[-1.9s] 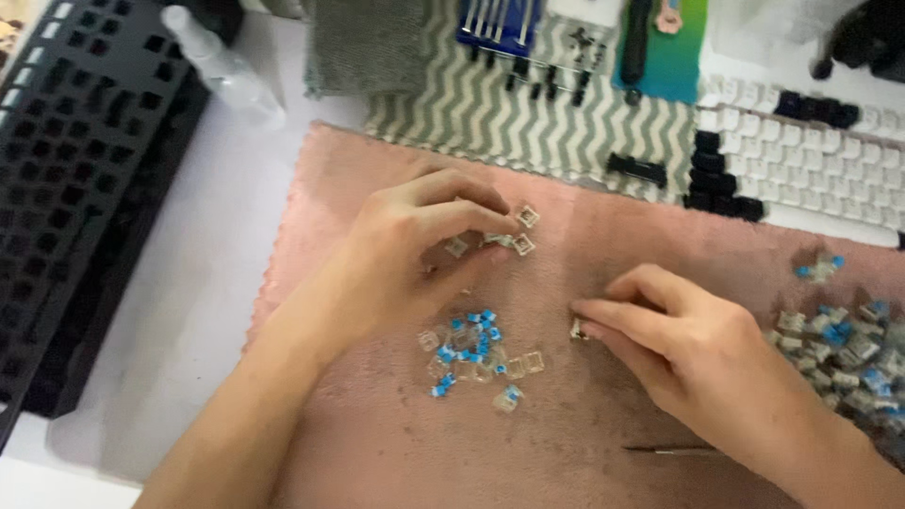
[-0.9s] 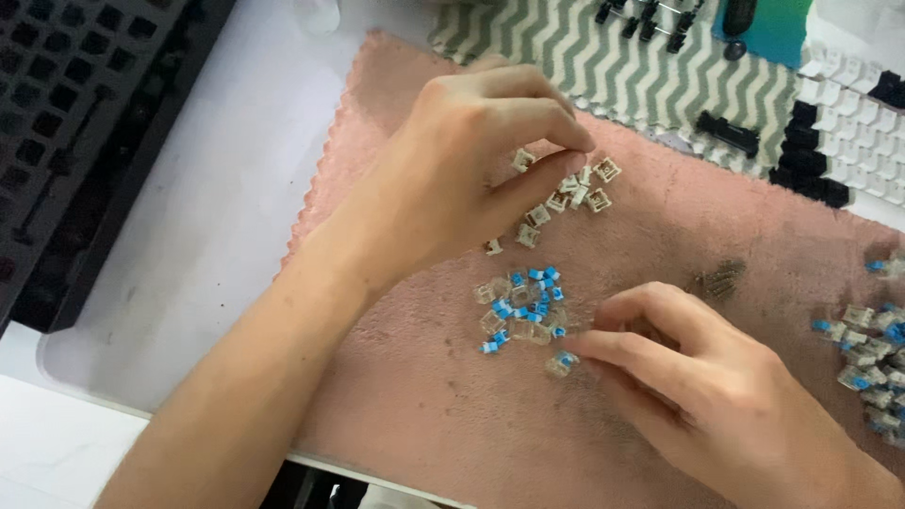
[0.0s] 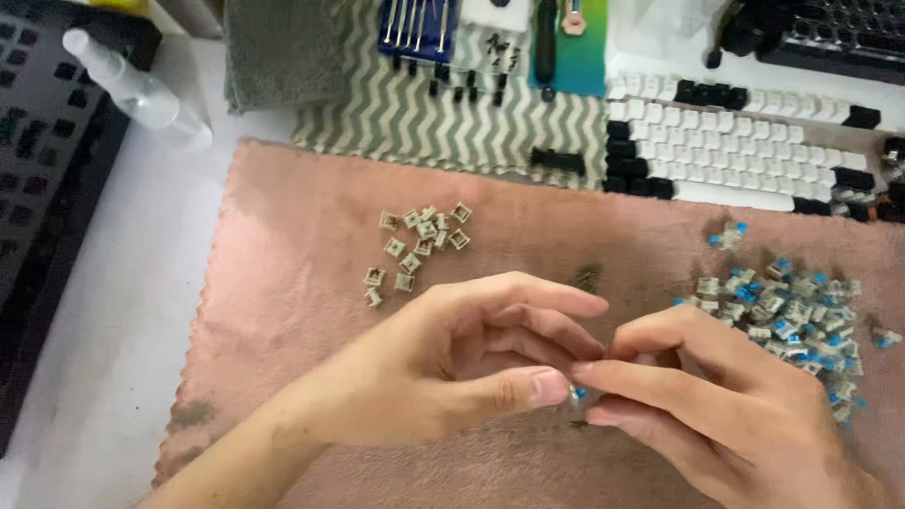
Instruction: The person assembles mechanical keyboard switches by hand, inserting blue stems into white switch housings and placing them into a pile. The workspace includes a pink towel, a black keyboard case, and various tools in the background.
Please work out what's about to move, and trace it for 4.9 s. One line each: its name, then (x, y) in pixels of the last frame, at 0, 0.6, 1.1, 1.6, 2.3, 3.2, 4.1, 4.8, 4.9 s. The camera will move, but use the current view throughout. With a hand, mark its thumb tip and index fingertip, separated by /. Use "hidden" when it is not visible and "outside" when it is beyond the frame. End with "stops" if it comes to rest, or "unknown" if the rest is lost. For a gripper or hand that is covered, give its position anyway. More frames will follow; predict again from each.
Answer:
white switch bottom housing: hidden (530, 316) (530, 316) hidden hidden hidden (523, 321) (635, 299) (640, 299)
clear switch top with blue stem: (577, 394) (541, 280) (496, 238) (539, 309) (561, 318) (571, 330) (527, 254) (560, 296) (565, 302)
small metal spring: hidden hidden (586, 285) (613, 298) (614, 327) (591, 331) hidden (576, 297) (581, 303)
left hand: (556, 388)/(603, 315) (545, 283)/(555, 243) (484, 239)/(507, 217) (540, 304)/(560, 303) (564, 330)/(588, 302) (572, 346)/(589, 319) (520, 272)/(533, 238) (556, 314)/(569, 283) (560, 320)/(577, 290)
right hand: (600, 412)/(579, 373) (688, 300)/(661, 270) (598, 302)/(592, 293) (621, 312)/(620, 296) (625, 342)/(630, 320) (614, 350)/(611, 333) (538, 331)/(516, 308) (646, 323)/(647, 282) (644, 333)/(650, 285)

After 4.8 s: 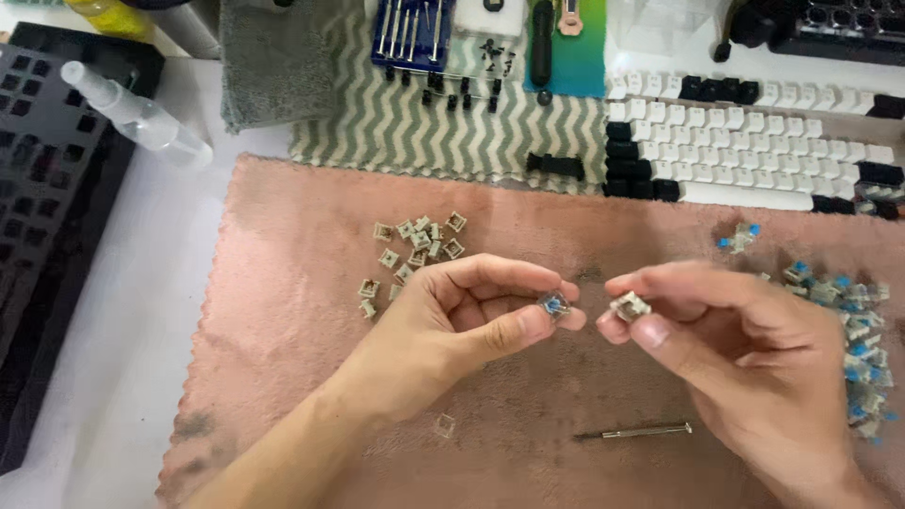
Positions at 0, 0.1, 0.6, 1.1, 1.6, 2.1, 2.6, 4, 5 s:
white switch bottom housing: (629, 307) (635, 306) (614, 314) (611, 323) (604, 322) (591, 325) (579, 334) (576, 349) (580, 379)
clear switch top with blue stem: (553, 304) (558, 310) (565, 321) (560, 330) (558, 330) (561, 328) (566, 333) (565, 348) (566, 377)
small metal spring: (563, 307) (568, 312) (580, 322) (578, 327) (575, 327) (580, 327) hidden hidden hidden
left hand: (541, 324)/(557, 292) (546, 331)/(565, 298) (555, 341)/(572, 309) (560, 360)/(573, 317) (560, 362)/(571, 318) (573, 358)/(575, 312) (571, 359)/(567, 269) (570, 359)/(568, 288) (576, 382)/(589, 345)
right hand: (641, 333)/(640, 289) (639, 343)/(642, 292) (635, 335)/(631, 299) (630, 346)/(646, 303) (619, 343)/(637, 297) (606, 348)/(620, 303) (597, 351)/(615, 321) (608, 371)/(618, 358) (592, 383)/(626, 343)

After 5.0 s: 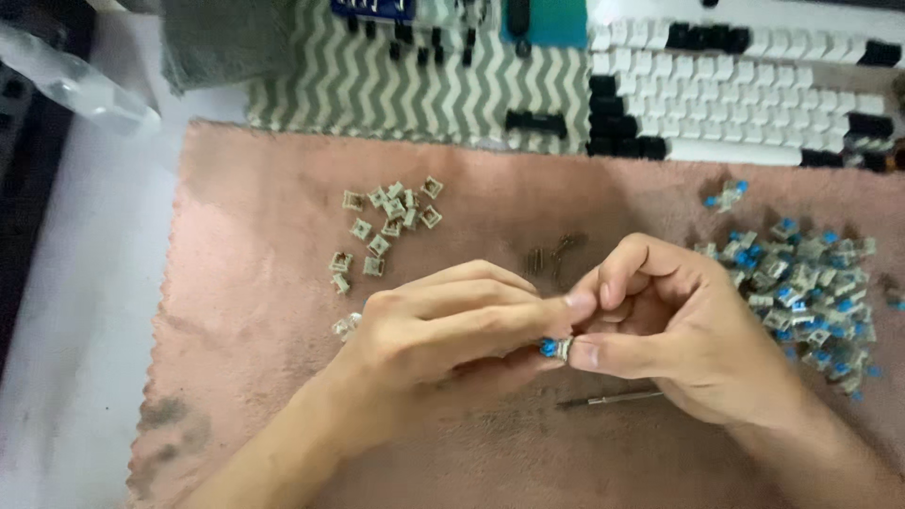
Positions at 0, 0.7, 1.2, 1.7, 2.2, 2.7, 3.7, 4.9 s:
white switch bottom housing: (563, 349) (612, 391) outside hidden hidden hidden hidden hidden
clear switch top with blue stem: (550, 348) (600, 390) outside hidden hidden hidden hidden hidden
white switch bottom housing: hidden hidden hidden hidden hidden hidden (486, 261) (560, 423)
left hand: (559, 353)/(571, 313) (604, 403)/(609, 220) outside/(835, 452) (278, 266)/(293, 232) (226, 295)/(117, 365) (171, 274)/(145, 343) (478, 281)/(487, 237) (552, 460)/(568, 394)
right hand: (577, 353)/(611, 311) (610, 368)/(630, 333) outside/(754, 500) (895, 311)/(898, 279) (664, 251)/(644, 217) (458, 193)/(425, 155) (566, 300)/(568, 287) (594, 457)/(583, 435)

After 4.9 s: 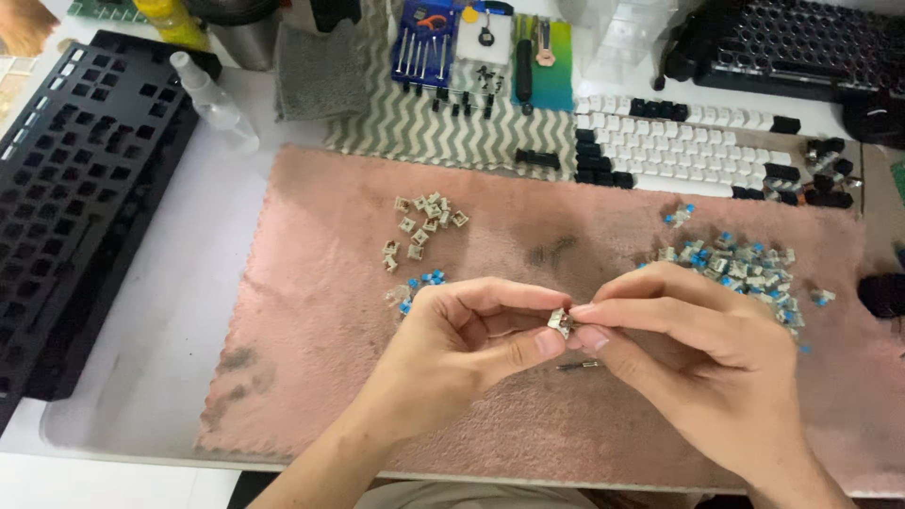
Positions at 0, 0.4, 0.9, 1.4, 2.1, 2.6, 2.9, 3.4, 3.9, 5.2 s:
white switch bottom housing: (560, 324) (479, 251) (476, 255) (404, 206) (387, 204) (390, 205) (391, 205) (394, 206) (475, 265) (487, 276)
small metal spring: (570, 317) (488, 246) (484, 250) (409, 198) (392, 196) (395, 196) (396, 197) (398, 197) (482, 261) hidden
blue switch stem: hidden hidden hidden hidden (439, 286) (439, 286) (445, 285) (457, 276) (531, 264) (502, 277)
left hand: (556, 346)/(565, 307) (466, 270)/(487, 232) (456, 264)/(483, 240) (389, 217)/(406, 195) (369, 213)/(387, 190) (371, 213)/(391, 190) (373, 216)/(391, 191) (376, 214)/(396, 193) (459, 272)/(481, 253) (476, 297)/(491, 267)
right hand: (583, 340)/(576, 319) (538, 300)/(527, 282) (468, 364)/(452, 346) (479, 327)/(468, 304) (447, 296)/(430, 286) (462, 288)/(448, 285) (461, 287)/(448, 282) (472, 285)/(453, 271) (538, 278)/(531, 259) (517, 279)/(527, 227)

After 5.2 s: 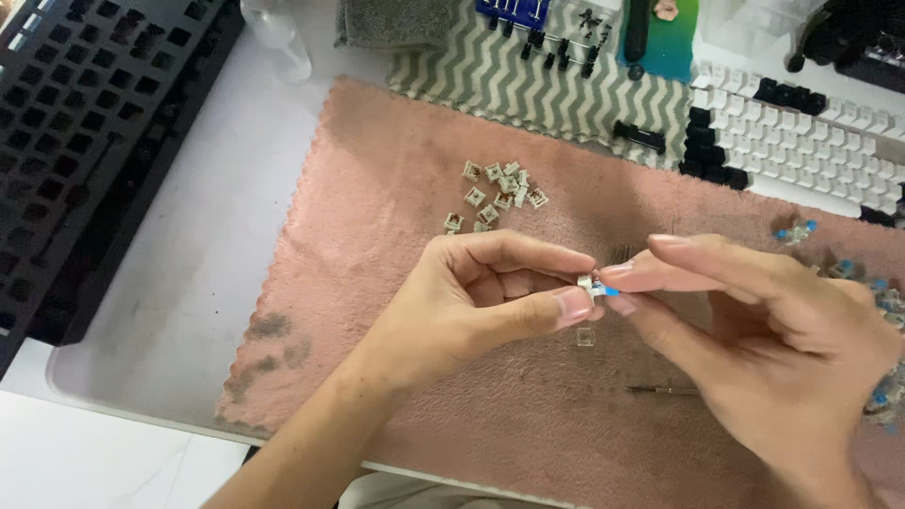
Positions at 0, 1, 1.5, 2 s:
white switch bottom housing: (588, 286) (531, 211) (518, 213) (589, 273)
blue switch stem: (608, 290) (539, 216) (524, 218) (598, 279)
clear switch top housing: (540, 307) (540, 307) (566, 294) (671, 310)
left hand: (573, 311)/(591, 272) (529, 232)/(538, 195) (515, 228)/(519, 206) (591, 300)/(588, 281)
right hand: (620, 293)/(657, 234) (617, 291)/(669, 142) (577, 322)/(561, 278) (668, 339)/(726, 274)

